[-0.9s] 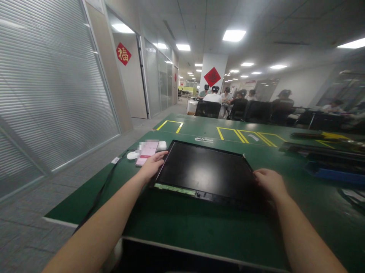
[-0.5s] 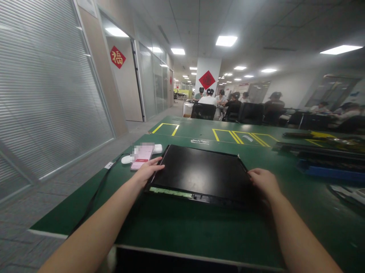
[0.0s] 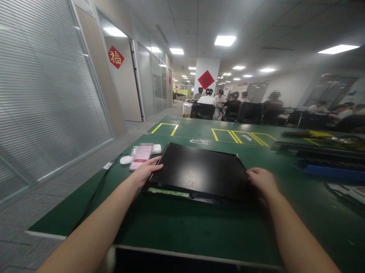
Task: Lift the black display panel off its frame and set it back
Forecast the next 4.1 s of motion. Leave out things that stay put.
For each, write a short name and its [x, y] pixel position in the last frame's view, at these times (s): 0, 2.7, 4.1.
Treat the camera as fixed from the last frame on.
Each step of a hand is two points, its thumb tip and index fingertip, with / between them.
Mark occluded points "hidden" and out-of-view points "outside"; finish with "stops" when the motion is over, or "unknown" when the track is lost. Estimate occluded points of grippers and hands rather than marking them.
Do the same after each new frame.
black display panel: [201, 169] [273, 163] [263, 162]
left hand: [164, 167]/[164, 157] [170, 170]/[171, 166] [171, 173]/[172, 168]
right hand: [249, 173]/[246, 174] [299, 169]/[308, 171] [279, 178]/[285, 176]

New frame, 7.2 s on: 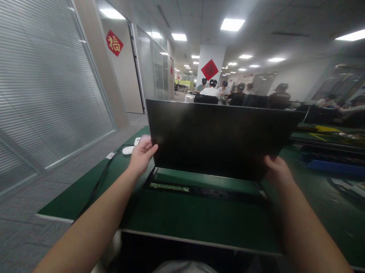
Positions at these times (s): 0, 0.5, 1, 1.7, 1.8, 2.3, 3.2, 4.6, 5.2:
black display panel: [214, 140] [210, 151] [209, 151] [209, 158] [209, 158] [207, 158] [207, 159] [201, 158] [201, 161]
left hand: [160, 146]/[158, 139] [165, 150]/[164, 145] [164, 150]/[165, 145] [170, 161]/[169, 148] [170, 161]/[169, 148] [171, 162]/[169, 149] [171, 163]/[170, 150] [167, 158]/[166, 147] [163, 160]/[165, 149]
right hand: [261, 158]/[263, 152] [251, 158]/[251, 154] [250, 160]/[248, 156] [248, 161]/[249, 160] unknown

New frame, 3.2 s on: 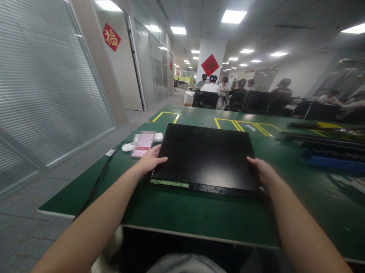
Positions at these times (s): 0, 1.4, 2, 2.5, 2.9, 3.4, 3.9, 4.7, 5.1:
left hand: [171, 160]/[170, 147] [167, 155]/[166, 144] [163, 157]/[165, 146] [166, 158]/[167, 146] [165, 159]/[168, 146] [165, 158]/[168, 146] [166, 158]/[167, 148] [166, 158]/[166, 149] [167, 154]/[166, 148]
right hand: [245, 159]/[243, 158] [247, 160]/[252, 152] [248, 160]/[251, 155] [248, 162]/[250, 157] [248, 162]/[248, 159] [248, 163]/[247, 160] [247, 163]/[246, 163] [247, 164]/[245, 165] [250, 163]/[246, 161]

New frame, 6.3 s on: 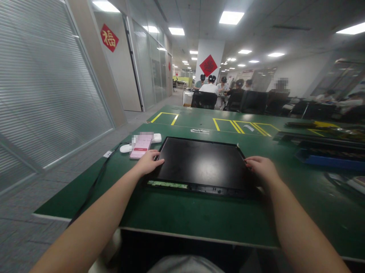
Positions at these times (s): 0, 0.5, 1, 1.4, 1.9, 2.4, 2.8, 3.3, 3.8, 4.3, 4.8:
left hand: [165, 161]/[163, 158] [165, 161]/[163, 158] [170, 175]/[173, 157] [166, 180]/[174, 165] [161, 180]/[172, 166] [163, 179]/[172, 173] [164, 178]/[172, 171] [160, 160]/[162, 157] [157, 161]/[164, 158] [156, 161]/[164, 155] [156, 161]/[164, 150]
right hand: [248, 162]/[245, 161] [248, 162]/[246, 162] [248, 164]/[245, 163] [242, 164]/[237, 160] [240, 165]/[236, 163] [241, 165]/[236, 162] [241, 165]/[236, 162] [248, 165]/[245, 162] [248, 169]/[243, 165] stops

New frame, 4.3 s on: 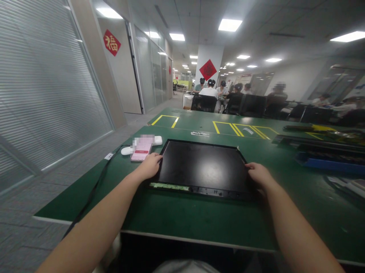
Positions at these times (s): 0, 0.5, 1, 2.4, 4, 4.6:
black display panel: [202, 165] [202, 165] [203, 162] [202, 164] [204, 157] [213, 155]
left hand: [157, 163]/[164, 158] [157, 163]/[165, 153] [163, 158]/[163, 149] [167, 160]/[167, 152] [166, 153]/[166, 141] [163, 150]/[164, 145]
right hand: [250, 172]/[244, 167] [250, 173]/[243, 167] [250, 172]/[244, 166] [247, 170]/[243, 167] [246, 162]/[245, 161] [263, 153]/[264, 151]

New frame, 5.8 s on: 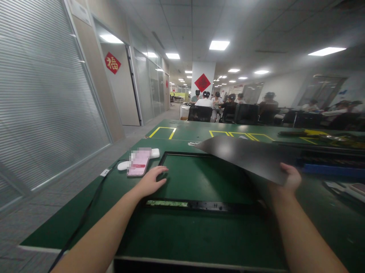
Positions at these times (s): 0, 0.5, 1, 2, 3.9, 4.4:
black display panel: hidden hidden hidden [258, 162] [229, 155] [211, 162]
left hand: [167, 179]/[170, 172] [168, 182]/[171, 174] [168, 182]/[172, 175] [168, 182]/[171, 177] [160, 163]/[159, 158] [158, 162]/[163, 159]

